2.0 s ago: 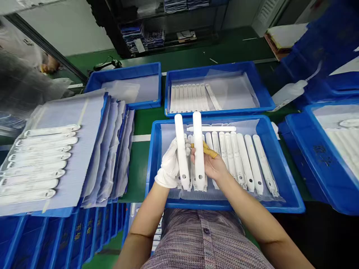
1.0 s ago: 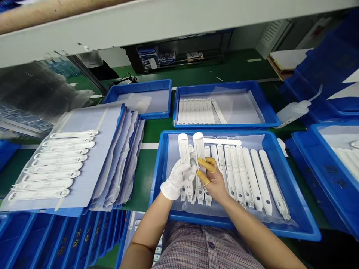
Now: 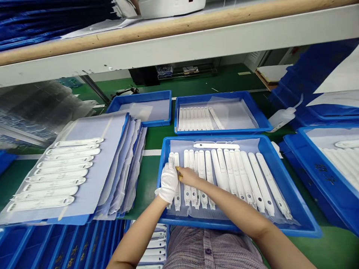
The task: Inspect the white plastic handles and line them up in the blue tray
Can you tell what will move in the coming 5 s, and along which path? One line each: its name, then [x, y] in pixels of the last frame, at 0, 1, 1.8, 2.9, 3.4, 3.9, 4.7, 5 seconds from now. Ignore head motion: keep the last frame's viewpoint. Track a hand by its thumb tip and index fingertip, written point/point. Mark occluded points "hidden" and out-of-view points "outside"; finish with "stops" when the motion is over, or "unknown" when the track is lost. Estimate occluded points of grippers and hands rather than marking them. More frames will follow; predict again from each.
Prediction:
white plastic handle: [187, 178] [187, 191] [197, 174] [191, 177] [181, 174] [175, 174] [179, 167] [185, 170]
white plastic handle: [192, 178] [192, 178] [223, 166] [213, 178] [200, 179] hidden hidden hidden
left hand: [177, 168]/[175, 157] [187, 184]/[182, 172] [192, 159]/[204, 160] [185, 160]/[197, 156] [172, 160]/[187, 152] [170, 155]/[183, 148] [176, 159]/[179, 148] [181, 159]/[184, 149]
right hand: [180, 175]/[175, 170] [187, 163]/[185, 161] [222, 160]/[211, 162] [211, 169]/[203, 168] [198, 177]/[196, 165] [185, 188]/[182, 180] [196, 195]/[195, 186] [199, 196]/[201, 184]

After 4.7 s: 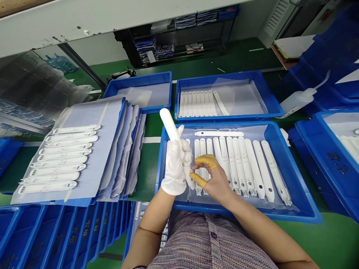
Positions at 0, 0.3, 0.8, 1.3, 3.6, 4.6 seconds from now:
white plastic handle: [177, 148] [181, 150] [195, 157] [208, 164] hidden [213, 151]
left hand: [175, 139]/[180, 127] [180, 139]/[185, 128] [190, 140]/[200, 131] [214, 145]/[226, 139] unknown
right hand: [194, 173]/[194, 165] [196, 174]/[200, 164] [246, 184]/[252, 177] [324, 212]/[334, 223] unknown

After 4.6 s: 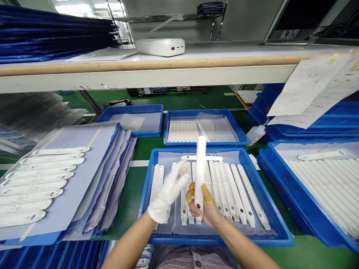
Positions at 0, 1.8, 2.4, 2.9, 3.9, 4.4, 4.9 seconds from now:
white plastic handle: [200, 178] hidden [69, 149] stops
white plastic handle: [171, 187] [171, 187] [168, 194] [162, 196] [159, 177] stops
white plastic handle: [184, 196] [184, 196] [184, 196] [183, 192] [175, 180] [174, 176] [165, 181]
white plastic handle: [190, 194] [190, 194] [190, 194] [190, 194] [193, 177] [191, 175] [189, 175]
right hand: [206, 183]/[191, 192] [181, 163]/[178, 163] [179, 164]/[179, 164] [179, 165]/[178, 163] [192, 165]/[183, 168] [188, 169]/[187, 168] [187, 175]/[186, 169]

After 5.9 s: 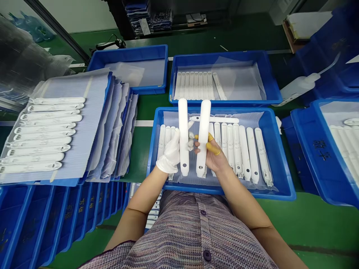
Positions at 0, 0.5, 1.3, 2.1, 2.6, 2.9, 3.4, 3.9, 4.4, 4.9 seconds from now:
white plastic handle: [183, 137] [180, 130] [179, 148] [182, 141] [186, 144] [187, 145] [188, 146] [188, 148] [184, 157] [186, 155]
white plastic handle: [203, 138] [200, 150] [212, 161] [213, 148] [202, 151] [203, 149] [209, 150] [207, 151] [208, 160] [196, 162]
left hand: [178, 126]/[192, 123] [189, 137]/[189, 119] [147, 90]/[172, 113] [180, 125]/[195, 143] [185, 129]/[194, 135] [187, 129]/[198, 135] [191, 145]/[207, 141] [191, 146]/[207, 142] [188, 145]/[188, 136] [198, 134]/[205, 136]
right hand: [203, 143]/[202, 135] [186, 164]/[188, 150] [192, 181]/[189, 173] [217, 144]/[207, 138] [201, 149]/[202, 131] [203, 148]/[203, 130] [202, 155]/[209, 134] [201, 155]/[207, 136] [204, 151]/[205, 143] [192, 166]/[196, 155]

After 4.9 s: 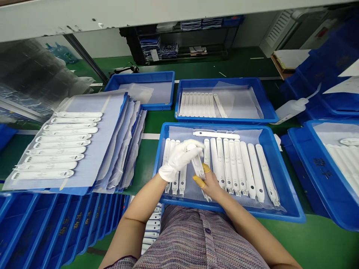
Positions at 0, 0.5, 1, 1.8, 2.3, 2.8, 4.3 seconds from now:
white plastic handle: [199, 170] [196, 169] [204, 164] [192, 168] stops
white plastic handle: [207, 161] [207, 161] [207, 161] [214, 166] [222, 168] hidden [184, 145]
white plastic handle: [215, 163] [215, 163] [215, 163] [215, 163] [238, 171] [216, 151] hidden
left hand: [196, 145]/[201, 145] [195, 140]/[207, 162] [192, 150]/[191, 139] [198, 172]/[197, 156] [222, 168]/[218, 162] unknown
right hand: [193, 175]/[195, 164] [191, 181]/[192, 170] [204, 162]/[205, 150] [207, 141]/[209, 138] [210, 141]/[209, 138] [214, 171]/[205, 168] unknown

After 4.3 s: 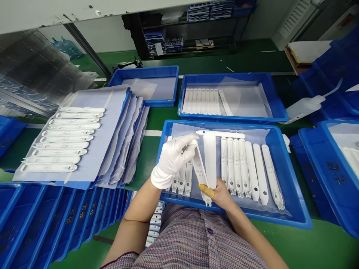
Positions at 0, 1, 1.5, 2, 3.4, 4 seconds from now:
white plastic handle: hidden [197, 170] [202, 161] [197, 157] [202, 151] [189, 145]
white plastic handle: hidden [208, 158] [209, 150] [200, 152] [200, 138] [204, 145]
left hand: [192, 144]/[198, 140] [187, 144]/[195, 137] [199, 152]/[204, 154] [202, 152]/[203, 146] [198, 134]/[201, 126] [190, 141]/[192, 133]

